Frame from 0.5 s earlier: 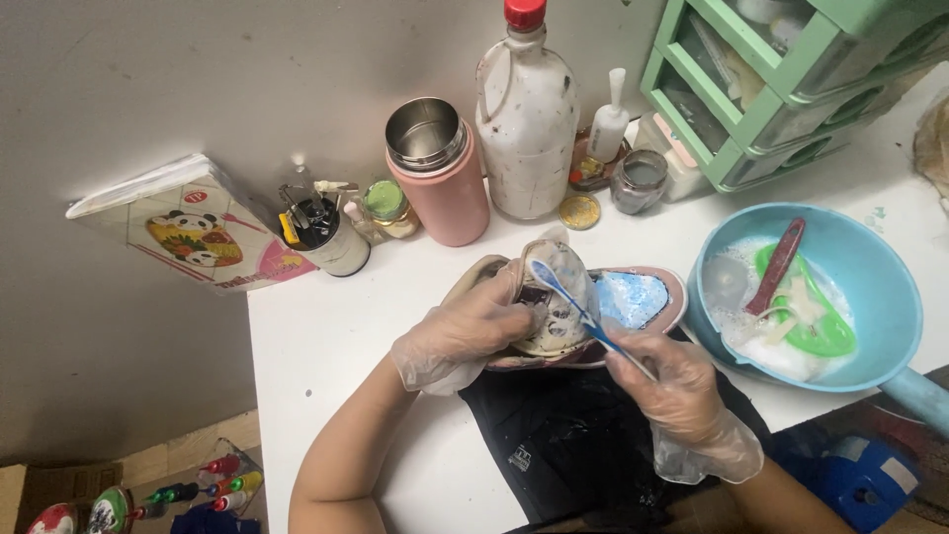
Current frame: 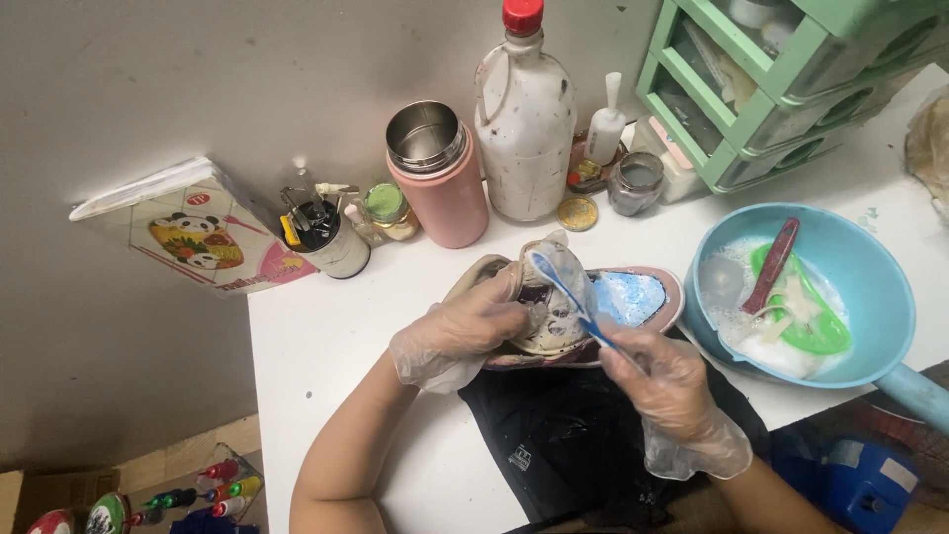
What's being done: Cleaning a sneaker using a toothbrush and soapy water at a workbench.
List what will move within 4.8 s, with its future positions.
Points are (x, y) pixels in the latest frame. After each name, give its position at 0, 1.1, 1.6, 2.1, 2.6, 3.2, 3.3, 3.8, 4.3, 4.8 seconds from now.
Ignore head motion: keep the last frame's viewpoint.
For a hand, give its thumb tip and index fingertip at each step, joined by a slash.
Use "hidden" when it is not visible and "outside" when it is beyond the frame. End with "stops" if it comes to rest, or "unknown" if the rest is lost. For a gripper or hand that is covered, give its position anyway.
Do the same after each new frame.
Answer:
blue and white toothbrush: (584, 314) (602, 307) (606, 305) (608, 306) (581, 335) (580, 346) (588, 335) (601, 330) (604, 316) (594, 321)
left hand: (518, 319)/(551, 270) (535, 319)/(550, 275) (520, 319)/(531, 267) (519, 322)/(562, 272) (551, 280)/(554, 286) (521, 240)/(540, 263) (521, 236)/(532, 264) (524, 242)/(524, 270) (525, 235)/(544, 269) (525, 238)/(541, 271)
right hand: (608, 358)/(605, 335) (599, 350)/(610, 336) (618, 358)/(617, 338) (615, 360)/(618, 332) (591, 375)/(592, 336) (607, 372)/(595, 344) (612, 362)/(603, 338) (636, 345)/(625, 328) (655, 329)/(631, 315) (659, 325)/(625, 313)

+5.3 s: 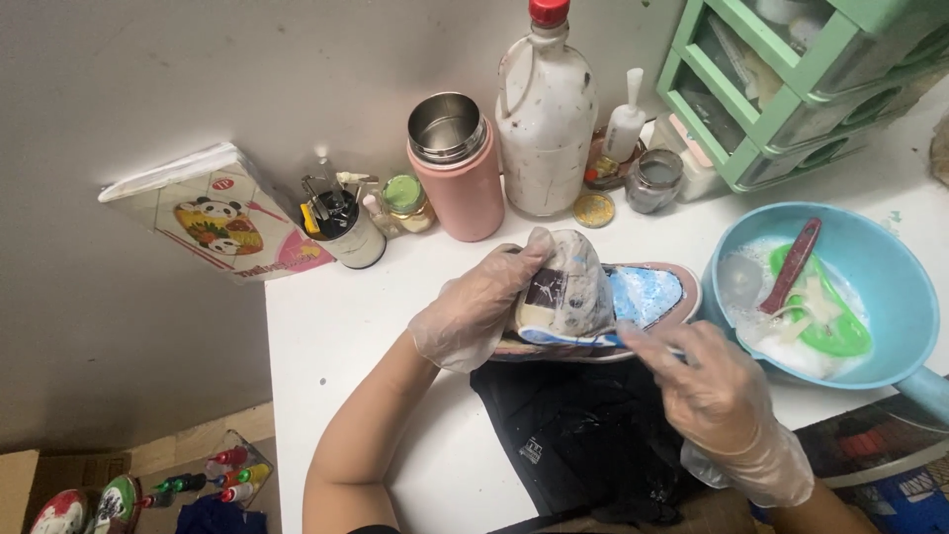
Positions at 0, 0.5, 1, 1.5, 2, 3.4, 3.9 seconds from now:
blue and white toothbrush: (601, 341) (624, 306) (625, 326) (620, 331) (618, 340) (614, 360) (637, 327)
pink, cream and blue sneaker: (584, 309) (584, 309) (585, 306) (592, 308) (590, 306) (577, 312) (562, 306)
left hand: (548, 225)/(574, 275) (550, 227)/(553, 262) (554, 237)/(554, 262) (566, 248)/(581, 266) (561, 249)/(572, 257) (554, 263)/(558, 264) (550, 298)/(584, 287)
right hand: (679, 337)/(642, 323) (688, 334)/(651, 311) (646, 368)/(641, 344) (641, 373)/(640, 338) (632, 383)/(632, 347) (619, 395)/(630, 360) (645, 361)/(649, 330)

